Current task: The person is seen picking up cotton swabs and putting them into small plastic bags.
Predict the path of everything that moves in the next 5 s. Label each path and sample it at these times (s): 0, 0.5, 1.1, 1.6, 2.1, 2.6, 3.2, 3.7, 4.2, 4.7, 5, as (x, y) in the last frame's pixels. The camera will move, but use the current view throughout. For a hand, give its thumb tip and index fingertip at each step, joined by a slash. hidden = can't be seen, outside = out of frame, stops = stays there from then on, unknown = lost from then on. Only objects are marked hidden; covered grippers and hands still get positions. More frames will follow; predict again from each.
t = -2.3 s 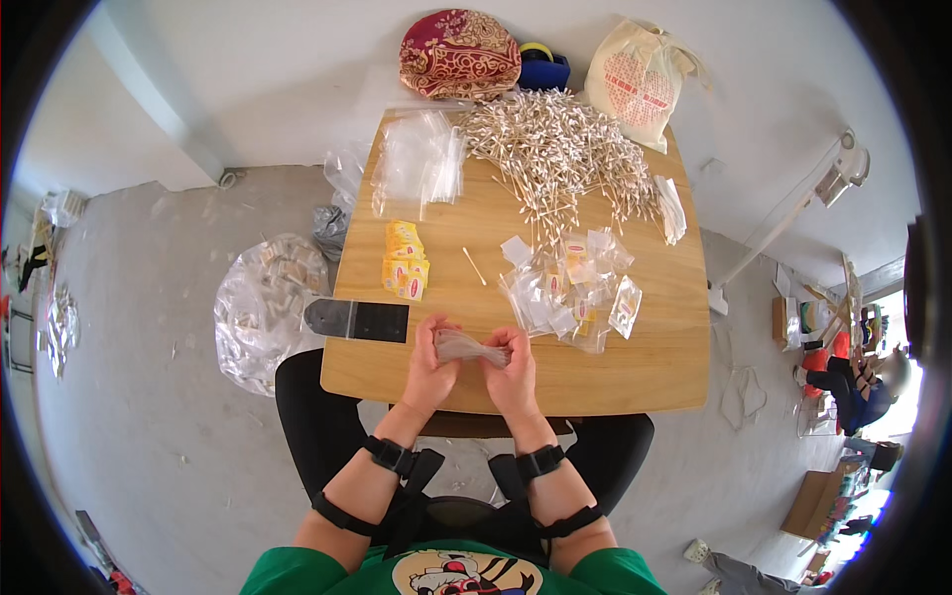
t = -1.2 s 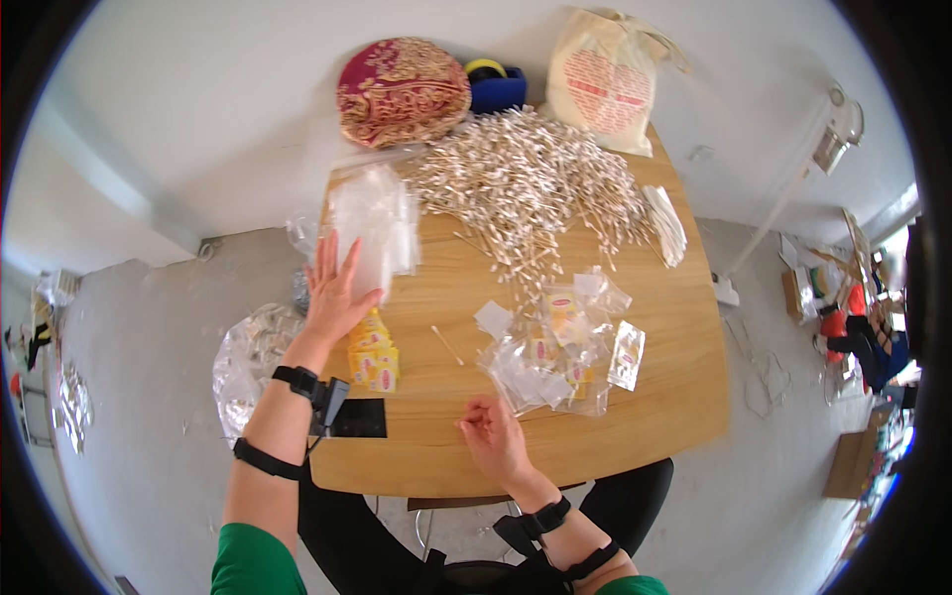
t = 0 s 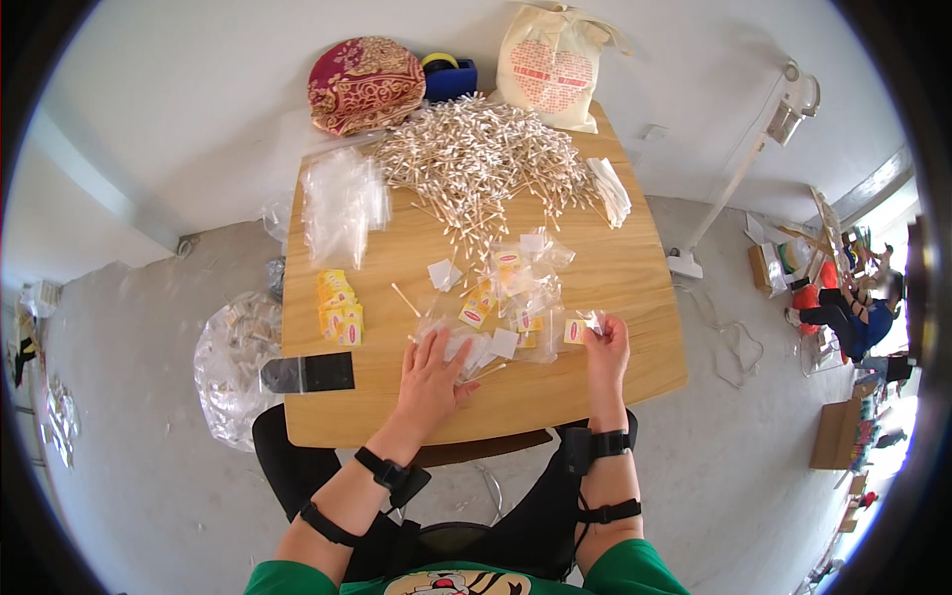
empty clear zip bag: hidden (448, 368) (442, 379) (427, 405) (407, 399) stops
small clear zip bag: hidden hidden hidden hidden hidden (432, 349) (430, 348) (426, 359) (423, 388) (417, 389) (409, 391)
yellow label with white back: hidden hidden hidden hidden hidden hidden (426, 351) (428, 372) (423, 393) stops
left hand: (473, 382)/(467, 341) (447, 349)/(446, 321) (444, 373)/(435, 355) (395, 373)/(393, 369) (410, 392)/(401, 371) (427, 409)/(417, 369) (427, 368)/(434, 332) (422, 360)/(418, 366) (419, 382)/(417, 386) (417, 375)/(417, 375) (426, 384)/(424, 388)
right hand: (583, 330)/(595, 318) (473, 398)/(479, 391) (457, 350)/(460, 350) (437, 395)/(438, 391) (457, 370)/(461, 358) (458, 372)/(456, 341) (458, 362)/(457, 354) (483, 347)/(475, 343) (444, 383)/(451, 359) (438, 388)/(443, 375) (439, 383)/(444, 384)

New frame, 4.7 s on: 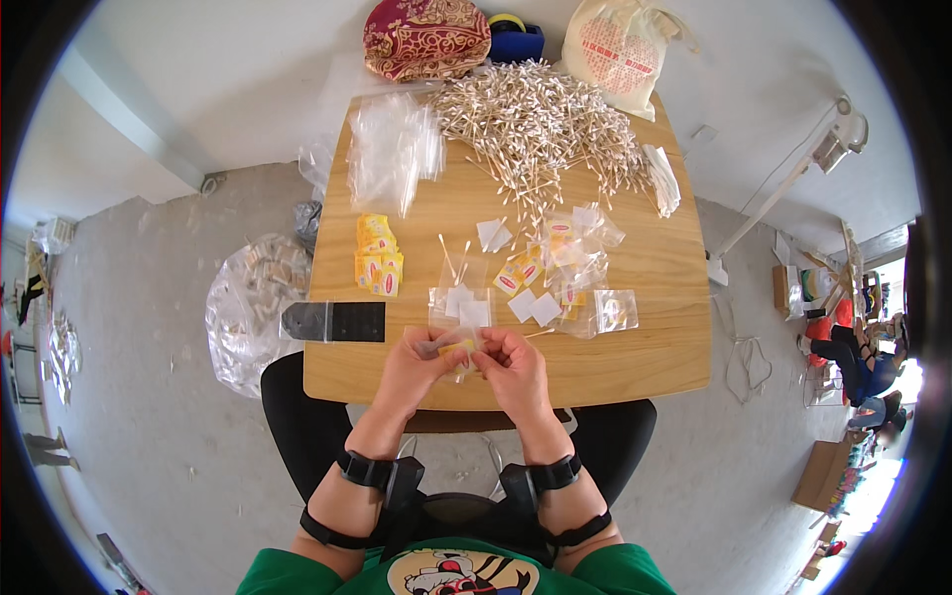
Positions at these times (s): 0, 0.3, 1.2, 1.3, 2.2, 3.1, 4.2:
yellow label with white back: (466, 353) (463, 360) (472, 370) (472, 369) (423, 271) (392, 264) (392, 264)
small clear zip bag: (460, 308) (460, 308) (460, 308) (460, 308) (460, 308) (475, 333) (446, 359)
yellow label with white back: (474, 312) (474, 312) (474, 312) (474, 312) hidden (490, 334) (477, 373)
left hand: (456, 335)/(456, 336) (464, 346)/(460, 350) (467, 364)/(459, 358) (443, 350)/(437, 345) (448, 323)/(435, 296) (467, 324)/(460, 314) (470, 365)/(456, 381)
right hand: (475, 351)/(481, 339) (477, 346)/(481, 348) (483, 362)/(482, 360) (486, 360)/(484, 359) (442, 266)/(445, 268) (502, 338)/(504, 340) (488, 363)/(493, 376)

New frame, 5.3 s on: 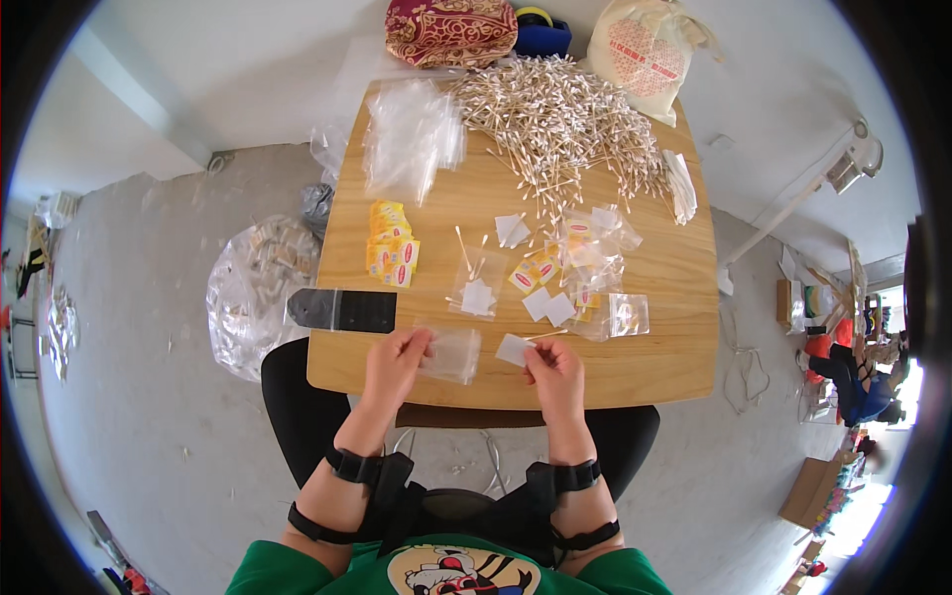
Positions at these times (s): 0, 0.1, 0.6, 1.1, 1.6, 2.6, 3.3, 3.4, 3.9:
yellow label with white back: (515, 350) (519, 345) (411, 269) (401, 259) stops
small clear zip bag: (478, 283) (478, 283) (482, 284) (485, 285) (501, 291) (525, 311) (513, 318) (510, 318) (545, 316)
yellow label with white back: hidden hidden hidden hidden (499, 293) (512, 325) (496, 330) (487, 331) (376, 255)
left hand: (423, 333)/(431, 341) (430, 339)/(427, 326) (464, 373)/(463, 336) (412, 307)/(411, 291) (467, 315)/(452, 285) (492, 337)/(493, 338) (496, 346)/(495, 341) (494, 343)/(495, 339) (390, 273)/(382, 275)
right hand: (523, 350)/(524, 351) (531, 345)/(533, 345) (425, 283)/(421, 278) (492, 269)/(506, 257) (519, 280)/(523, 268) (528, 309)/(530, 322) (519, 310)/(520, 321) (506, 319)/(509, 326) (544, 316)/(548, 320)

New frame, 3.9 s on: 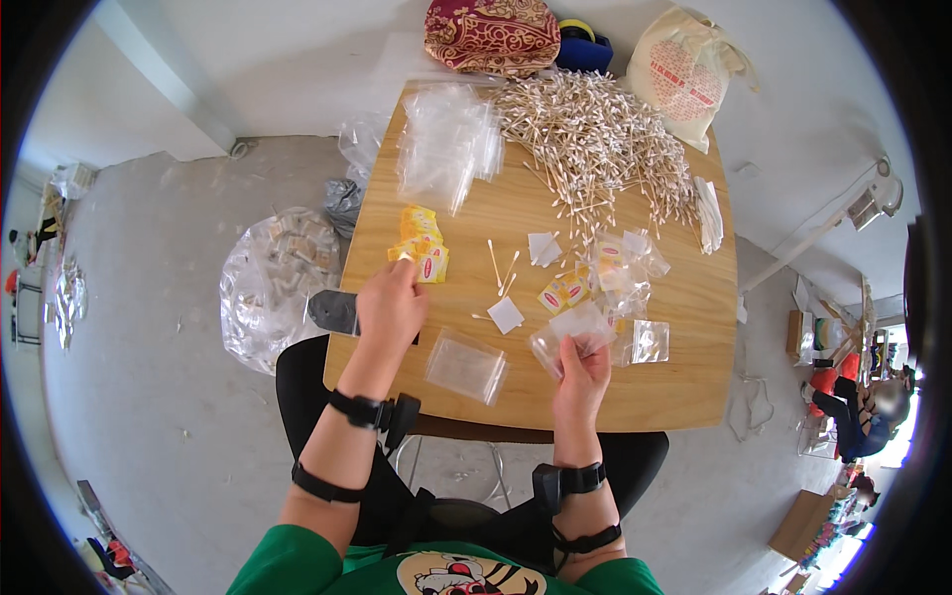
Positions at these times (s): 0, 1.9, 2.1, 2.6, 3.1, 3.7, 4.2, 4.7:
small clear zip bag: (571, 338) (479, 373) stops
small bunch of yellow and white labels: (544, 248) (538, 248) (532, 251) (534, 255) (541, 298) (531, 299) (530, 305) (521, 320)
left hand: (417, 280)/(409, 282) (430, 282)/(419, 251) (454, 304)/(447, 272) (476, 299)/(470, 280) (502, 289)/(500, 297) (515, 296)/(511, 308) (487, 305)/(500, 306) (490, 313)/(502, 314)
right hand: (570, 337)/(573, 341) (546, 251)/(567, 238) (534, 259)/(558, 244) (541, 270)/(550, 253) (564, 308)/(558, 302) (556, 311)/(559, 306) (547, 314)/(546, 314) (535, 328)/(541, 321)

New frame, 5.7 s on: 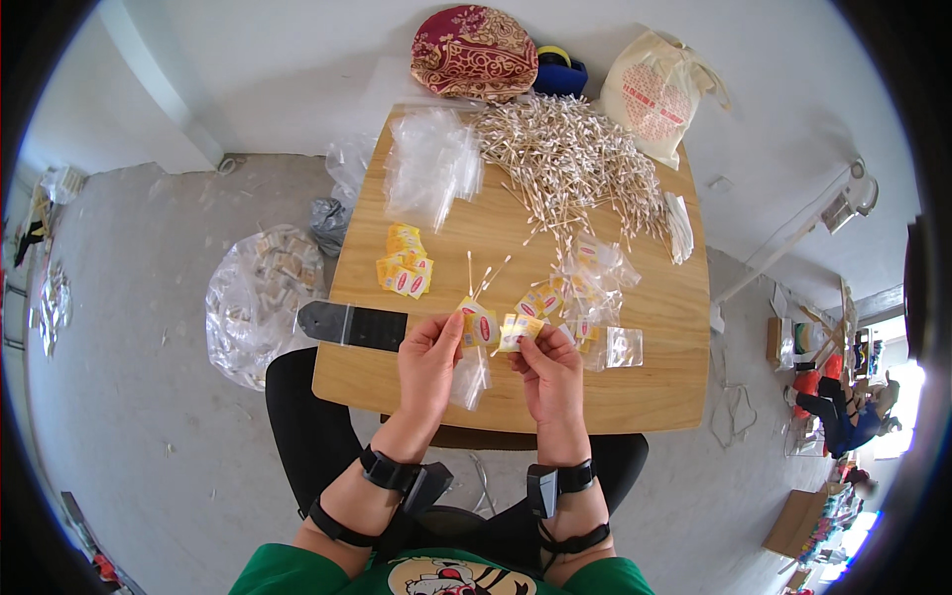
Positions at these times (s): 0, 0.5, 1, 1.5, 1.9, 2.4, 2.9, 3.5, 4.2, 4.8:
small bunch of yellow and white labels: (500, 329) (489, 340) (492, 346) (444, 317) (429, 309) (405, 265) (410, 276) (410, 276) (410, 276) hidden
few yellow labels with red ovals: (538, 302) (538, 302) (538, 302) (538, 302) (538, 302) (536, 298) (545, 305) (534, 306) (506, 345) (395, 277)
left hand: (457, 314)/(467, 318) (474, 326)/(474, 332) (471, 330)/(468, 337) (438, 327)/(437, 320) (424, 319)/(424, 307) (395, 278)/(392, 256) (496, 329)/(497, 309) (480, 355)/(486, 342) (491, 352)/(485, 337) (389, 282)/(376, 275)
right hand: (526, 339)/(527, 331) (506, 346)/(509, 327) (511, 351)/(514, 342) (458, 327)/(456, 318) (446, 317)/(440, 304) (522, 311)/(540, 294) (538, 312)/(544, 300) (538, 309)/(542, 293) (499, 348)/(502, 340) (539, 357)/(552, 337)

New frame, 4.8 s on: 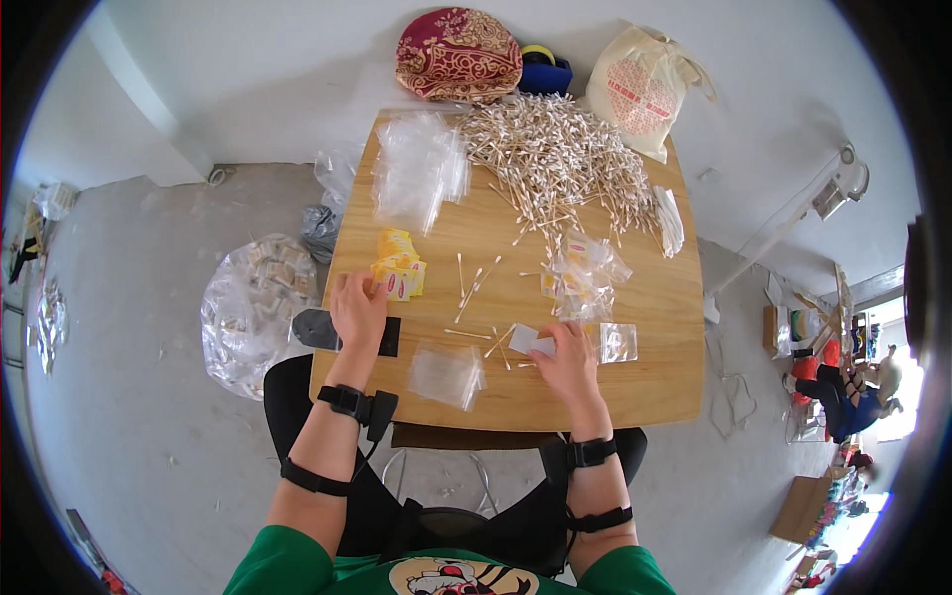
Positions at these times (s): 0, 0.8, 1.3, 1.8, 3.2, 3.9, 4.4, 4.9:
yellow label with white back: (524, 339) (505, 342) (398, 302) (400, 283) hidden hidden hidden hidden
small zip bag with label: hidden (579, 332) (579, 332) (579, 332) (579, 332) (584, 331) (549, 315) (495, 376)
left hand: (381, 287)/(368, 280) (493, 340)/(493, 339) (395, 302)/(401, 297) (379, 294)/(403, 288) (384, 309)/(407, 309) (467, 387)/(452, 336) (489, 362)/(475, 332) (474, 375)/(474, 369)
right hand: (534, 355)/(546, 335) (523, 343)/(523, 332) (565, 360)/(573, 350) (541, 359)/(556, 355) (577, 358)/(589, 337) (582, 349)/(581, 336) (554, 336)/(561, 331) (522, 367)/(528, 358)

